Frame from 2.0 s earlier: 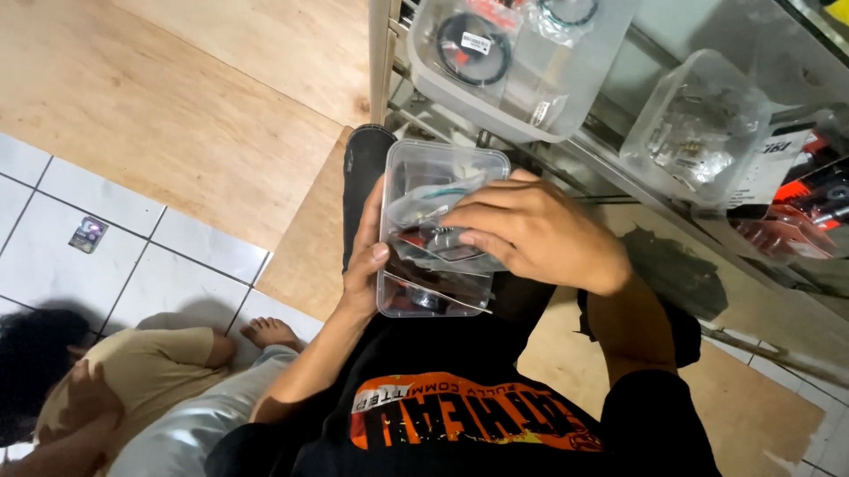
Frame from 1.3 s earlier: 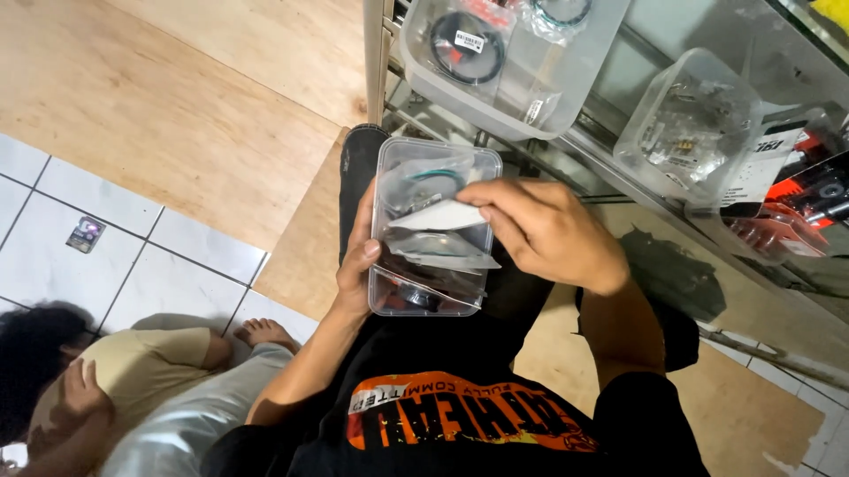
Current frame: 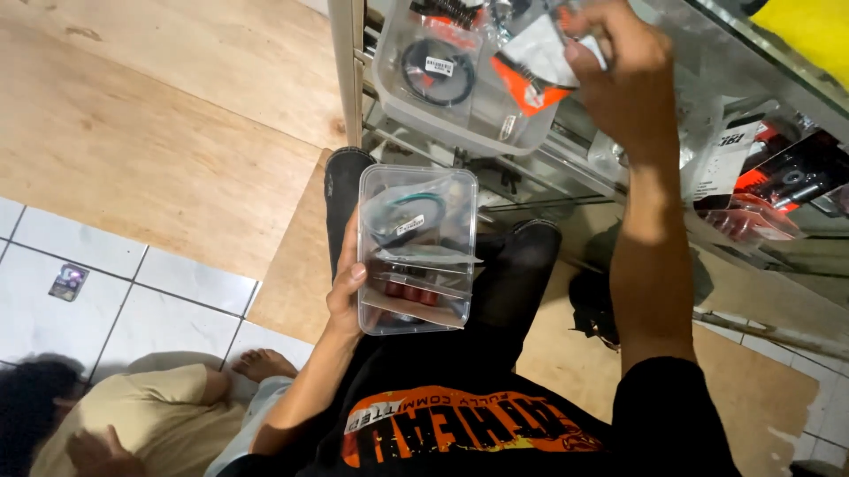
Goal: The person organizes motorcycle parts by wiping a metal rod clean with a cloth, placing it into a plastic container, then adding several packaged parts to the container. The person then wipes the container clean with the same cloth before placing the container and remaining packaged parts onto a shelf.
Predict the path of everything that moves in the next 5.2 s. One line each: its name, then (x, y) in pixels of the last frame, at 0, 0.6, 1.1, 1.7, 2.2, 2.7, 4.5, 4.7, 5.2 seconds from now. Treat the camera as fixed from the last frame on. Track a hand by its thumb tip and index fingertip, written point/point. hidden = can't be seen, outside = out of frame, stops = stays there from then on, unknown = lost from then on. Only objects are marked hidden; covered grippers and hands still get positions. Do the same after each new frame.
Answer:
small clear plastic container: (417, 249) (407, 250) (408, 249) (412, 250) (419, 247) (421, 254) (395, 245) (408, 237) (429, 240)
orange and white spring packet: (544, 62) (504, 77) (490, 89) (485, 82) stops
clear bag with dark ring: (424, 258) (424, 258) (424, 258) (424, 258) (409, 252) (426, 216) outside stops
red pack of roller weights: (414, 290) (414, 290) (414, 290) (414, 290) (414, 290) (414, 290) (414, 290) (414, 290) (434, 273)
left hand: (359, 269)/(371, 197) (349, 271)/(361, 198) (350, 270)/(363, 198) (352, 271)/(366, 196) (359, 270)/(371, 197) (360, 271)/(377, 198) (331, 262)/(350, 194) (344, 257)/(361, 185) (374, 257)/(380, 183)
right hand: (576, 48)/(580, 33) (510, 59)/(507, 22) (492, 80)/(506, 37) (505, 85)/(509, 54) (451, 253)/(428, 233) (461, 193)/(453, 149) unknown

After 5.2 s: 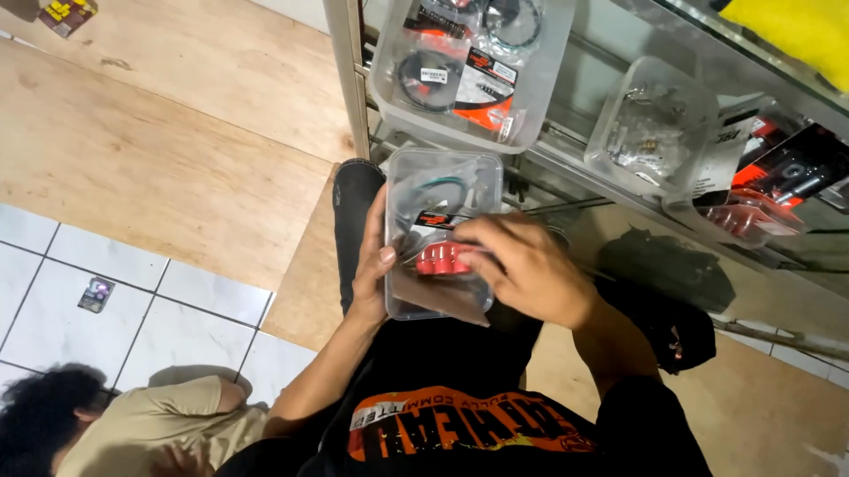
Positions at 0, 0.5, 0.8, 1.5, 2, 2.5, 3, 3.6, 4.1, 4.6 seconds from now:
small clear plastic container: (442, 235) (418, 247) (409, 246) (438, 243) (420, 239) (402, 241) (423, 237) stops
red pack of roller weights: (444, 258) (473, 42) (442, 49) (433, 47) stops
orange and white parts packet: (438, 223) (438, 223) (438, 223) (440, 245) (517, 68) outside stops
clear bag with teal and black rings: (435, 195) (435, 195) (435, 195) (435, 195) (435, 195) (435, 195) (412, 192) (517, 103) (488, 27) hidden
left hand: (388, 251)/(393, 183) (361, 266)/(375, 200) (350, 265)/(366, 200) (383, 261)/(388, 188) (367, 256)/(380, 191) (345, 266)/(357, 198) (365, 256)/(378, 184) (367, 254)/(376, 184) (360, 252)/(371, 183) (358, 255)/(371, 183)
right hand: (463, 262)/(465, 233) (494, 20)/outside (447, 17)/outside (453, 266)/(453, 224) (555, 46)/(560, 10) outside (475, 166)/(466, 135) (519, 92)/(540, 71) (515, 12)/outside unknown

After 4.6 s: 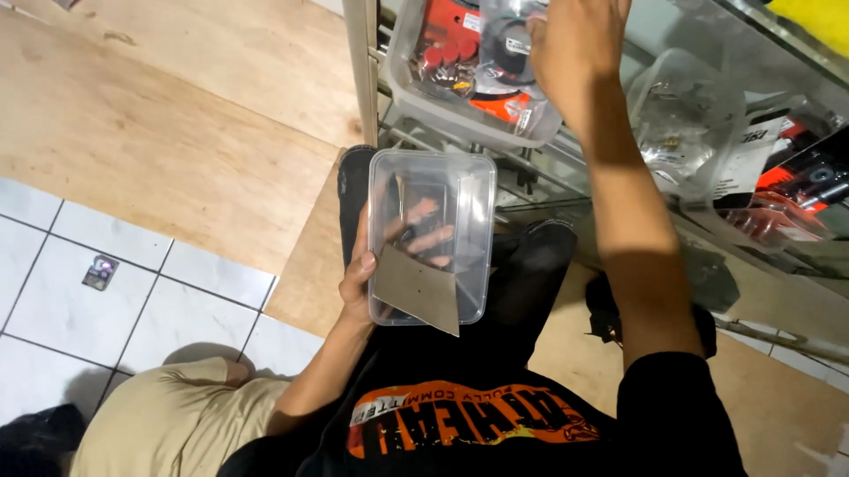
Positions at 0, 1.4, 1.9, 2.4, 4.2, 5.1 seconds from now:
small clear plastic container: (430, 237) (419, 233) (400, 232) (403, 233) outside hidden
orange card pack with black round cap: (417, 290) (499, 62) outside outside hidden outside
clear plastic tub of packaged parts: (776, 176) (776, 176) (776, 176) (776, 176) (776, 176) (721, 184)
left hand: (367, 256)/(382, 181) (363, 253)/(368, 180) (341, 251)/(355, 179) (350, 255)/(360, 178) (384, 234)/(398, 226) (432, 228)/(444, 229)

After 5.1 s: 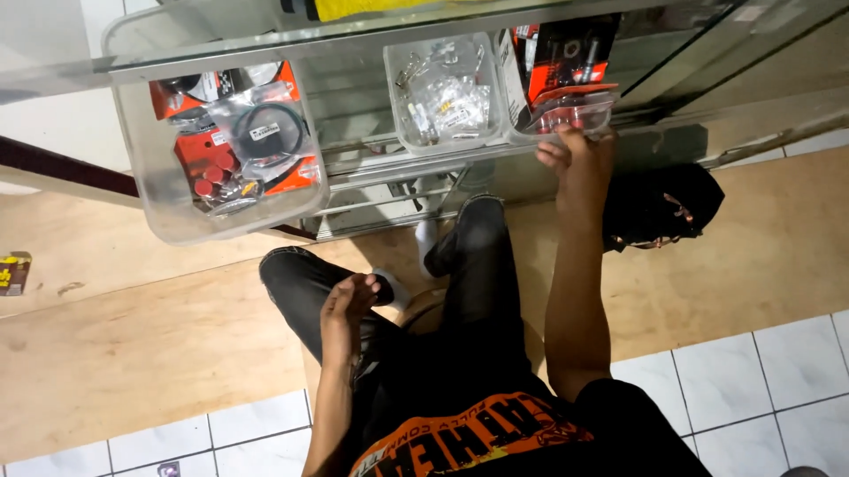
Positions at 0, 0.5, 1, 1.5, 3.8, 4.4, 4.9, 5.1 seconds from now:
clear plastic tub of packaged parts: (562, 82) (566, 83) (599, 190) (399, 268) (316, 289) (340, 296) (339, 299) (332, 300)
black and red blister card: (573, 57) (573, 57) (573, 57) (573, 57) (573, 57) (345, 310) (338, 135) (299, 50)
left hand: (345, 285)/(361, 277) (342, 282)/(360, 274) (385, 277)/(397, 262) (325, 288)/(369, 247) (257, 315)/(274, 285) (276, 318)/(300, 289) (273, 323)/(293, 293) (269, 327)/(287, 294)
right hand: (566, 129)/(585, 118) (581, 143)/(585, 131) (661, 247)/(645, 211) (450, 326)/(462, 263) unknown

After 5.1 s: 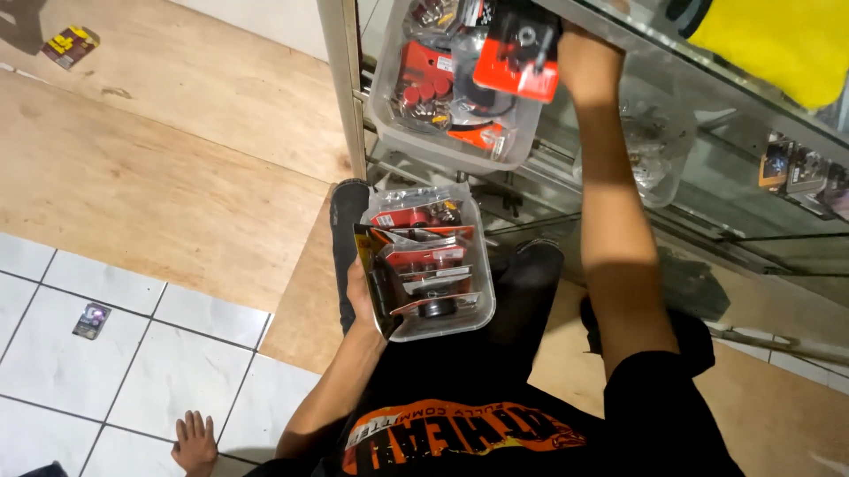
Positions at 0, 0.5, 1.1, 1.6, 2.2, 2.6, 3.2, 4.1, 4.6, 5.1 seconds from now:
clear plastic tub of packaged parts: (428, 264) (422, 261) (433, 265) (432, 268) (424, 264) (426, 264) (427, 263) (412, 263) stops
black and red blister card: (521, 49) (503, 25) (508, 44) stops
red pack of silver roller weights: (426, 256) (426, 256) (426, 256) (495, 170) (436, 90) (423, 91) stops
orange and white card with black round cap: (435, 306) (435, 306) (435, 306) (435, 306) (435, 306) (435, 306) (435, 306) (503, 84) (485, 94) (483, 101)
left hand: (359, 255)/(386, 236) (353, 253)/(381, 235) (365, 254)/(394, 230) (360, 255)/(386, 236) (354, 257)/(382, 235) (355, 255)/(383, 236) (355, 256)/(383, 236) (342, 257)/(372, 240) stops
right hand: (571, 11)/(572, 0) outside (457, 243)/(452, 211) (539, 130)/(535, 126) (469, 34)/(485, 25) (442, 52)/(467, 39) (463, 251)/(462, 219) (556, 65)/(557, 65) (529, 80)/(525, 64) (526, 85)/(517, 63)

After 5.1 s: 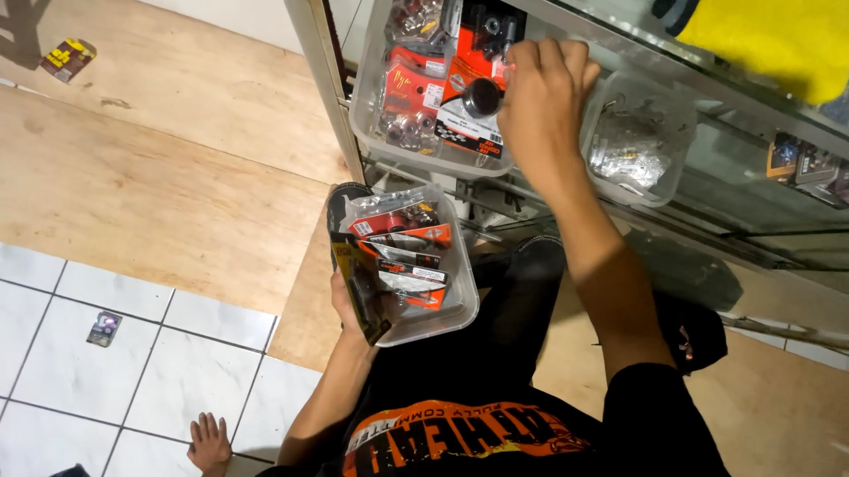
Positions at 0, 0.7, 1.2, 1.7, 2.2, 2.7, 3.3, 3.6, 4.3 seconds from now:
clear plastic tub of packaged parts: (409, 266) (411, 267) (412, 272) (411, 270) (407, 280) (470, 283) (482, 285) (482, 280) (455, 285)
white and orange clip packet: (413, 282) (422, 273) (430, 89) (410, 107) (418, 112) stops
orange and white packet with small dark part: (401, 254) (401, 254) (401, 254) (401, 254) (401, 254) (478, 273) (482, 285) (485, 283) (508, 113)
left hand: (340, 264)/(368, 245) (343, 265)/(375, 244) (338, 271)/(382, 235) (338, 270)/(378, 239) (342, 277)/(369, 274) (404, 262)/(443, 264) (422, 261)/(454, 248) (419, 257)/(449, 252) (389, 271)/(434, 240)
right hand: (519, 88)/(509, 67) (459, 286)/(443, 260) (462, 66)/(463, 43) (429, 93)/(426, 69) (454, 144)/(462, 112) (492, 316)/(510, 270) (513, 308)/(523, 281) (523, 305)/(532, 281) (528, 153)/(534, 133)

